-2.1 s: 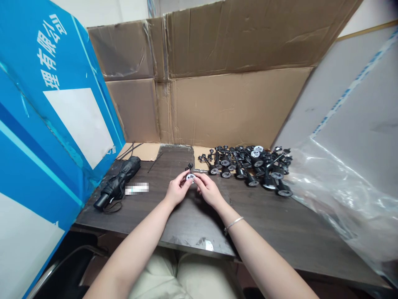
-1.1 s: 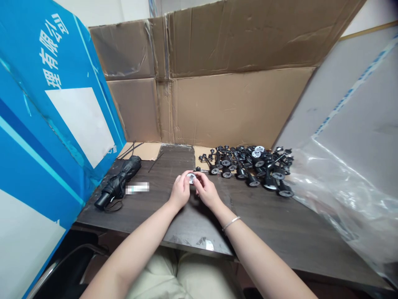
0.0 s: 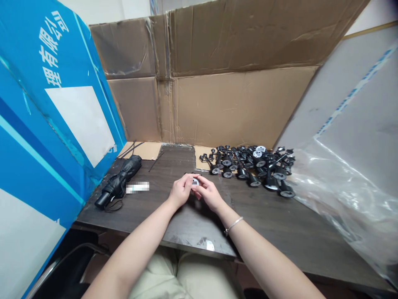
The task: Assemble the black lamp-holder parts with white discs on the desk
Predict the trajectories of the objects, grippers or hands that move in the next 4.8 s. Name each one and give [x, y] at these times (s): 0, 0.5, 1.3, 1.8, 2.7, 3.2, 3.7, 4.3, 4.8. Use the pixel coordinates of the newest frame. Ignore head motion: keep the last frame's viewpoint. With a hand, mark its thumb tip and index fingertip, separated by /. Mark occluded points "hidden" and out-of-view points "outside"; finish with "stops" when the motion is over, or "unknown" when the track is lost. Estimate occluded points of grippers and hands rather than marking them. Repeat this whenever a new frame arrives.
left hand: [191, 178]/[198, 177] [192, 177]/[198, 177] [192, 180]/[198, 174] [192, 180]/[198, 174] [198, 185]/[200, 176] [196, 183]/[198, 173] [190, 178]/[194, 170] [192, 180]/[199, 176] [193, 180]/[199, 177]
right hand: [191, 186]/[189, 179] [191, 185]/[190, 179] [199, 178]/[193, 175] [199, 178]/[192, 176] [199, 177]/[193, 178] [200, 176]/[193, 175] [193, 184]/[192, 173] stops

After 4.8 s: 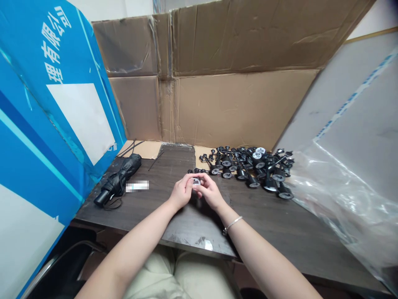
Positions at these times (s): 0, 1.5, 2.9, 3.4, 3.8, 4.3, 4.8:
black miniature lamp post with white base disc: [196, 180] [203, 172] [279, 160] [283, 159] stops
black miniature lamp post with lantern heads: [271, 174] [271, 174] [271, 174] [271, 174] [278, 168] [299, 160] [263, 167]
white round disc: [270, 189] [270, 189] [270, 189] [270, 184] [271, 179] [277, 205] [276, 205]
left hand: [193, 180]/[199, 177] [173, 166]/[181, 169] [165, 167]/[169, 171] [166, 167]/[170, 171] [166, 167]/[170, 171] [167, 167]/[170, 171] [183, 172]/[182, 171]
right hand: [193, 185]/[194, 179] [199, 183]/[201, 175] [280, 167]/[283, 169] [261, 181]/[275, 184] [274, 167]/[276, 177] [292, 160]/[288, 160] [263, 163]/[248, 163]

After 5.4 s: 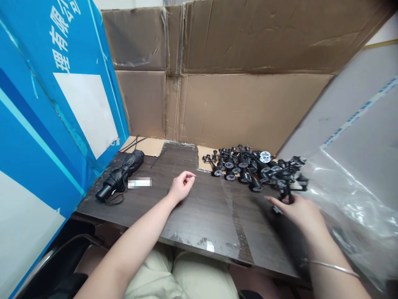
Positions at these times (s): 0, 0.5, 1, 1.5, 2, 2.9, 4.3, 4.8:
black miniature lamp post with lantern heads: [290, 186] [296, 187] [207, 174] [204, 179] [209, 178] [204, 175] [201, 181] [202, 183]
white round disc: [277, 209] [273, 191] [202, 175] [200, 184] [195, 175] [195, 175] [200, 179] [202, 182]
left hand: [193, 179]/[194, 178] [193, 179]/[195, 178] [192, 175]/[193, 172] [201, 184]/[198, 181] [194, 174]/[194, 173] [198, 181]/[194, 172] [199, 182]/[202, 180] [201, 184]/[204, 175]
right hand: [267, 198]/[286, 204] [268, 182]/[275, 189] [199, 165]/[199, 174] [199, 171]/[197, 181] [206, 174]/[204, 172] [207, 169]/[203, 175] [201, 173]/[198, 178] [198, 175]/[197, 180]

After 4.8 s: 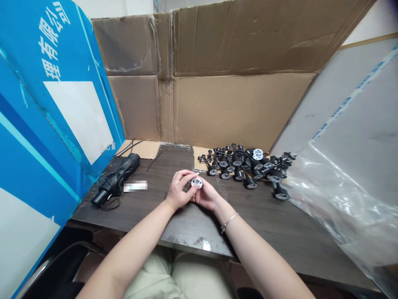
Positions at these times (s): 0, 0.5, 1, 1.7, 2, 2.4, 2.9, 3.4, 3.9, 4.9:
black miniature lamp post with lantern heads: [197, 184] [196, 184] [187, 180] [188, 182] [192, 180] [191, 178] [188, 176] [190, 174] [189, 173] [191, 176]
white round disc: [197, 183] [196, 184] [189, 177] [191, 178] [194, 177] [192, 176] [191, 177] [193, 177] [193, 175] [193, 180]
left hand: [196, 185]/[198, 175] [201, 190]/[201, 178] [191, 181]/[191, 170] [192, 185]/[193, 172] [189, 179]/[192, 171] [189, 179]/[191, 170] [186, 178]/[191, 169] [188, 178]/[194, 170] [189, 179]/[190, 168] [195, 186]/[197, 172]
right hand: [193, 176]/[193, 181] [193, 174]/[192, 181] [192, 178]/[193, 174] [190, 180]/[189, 174] [192, 178]/[191, 174] [191, 178]/[190, 174] [191, 181]/[191, 173] [192, 180]/[193, 173] [192, 179]/[192, 169] [193, 178]/[193, 173]

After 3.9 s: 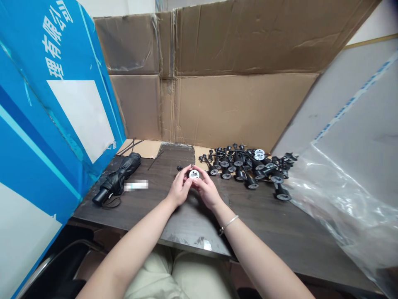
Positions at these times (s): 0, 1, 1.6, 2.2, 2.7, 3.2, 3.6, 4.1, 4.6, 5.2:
left hand: [190, 178]/[191, 167] [196, 185]/[198, 171] [192, 181]/[198, 171] [191, 178]/[196, 169] [188, 178]/[193, 169] [189, 179]/[194, 170] [188, 176]/[192, 175] stops
right hand: [193, 179]/[193, 168] [194, 177]/[193, 172] [195, 177]/[194, 173] [195, 175]/[193, 171] [194, 178]/[191, 171] [195, 178]/[191, 172] [191, 182]/[190, 176] [191, 180]/[188, 173] stops

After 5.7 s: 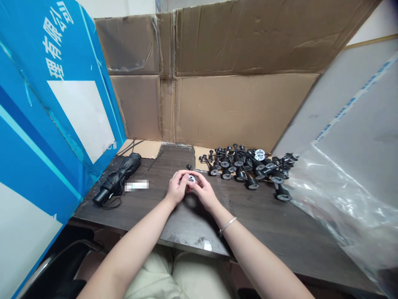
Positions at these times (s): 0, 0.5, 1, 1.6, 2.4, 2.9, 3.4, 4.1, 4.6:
right hand: [188, 183]/[188, 174] [188, 186]/[187, 179] [192, 179]/[186, 181] [195, 177]/[187, 179] [194, 177]/[187, 175] [196, 178]/[189, 173] [196, 177]/[190, 173] [194, 176]/[190, 172] [191, 178]/[189, 174]

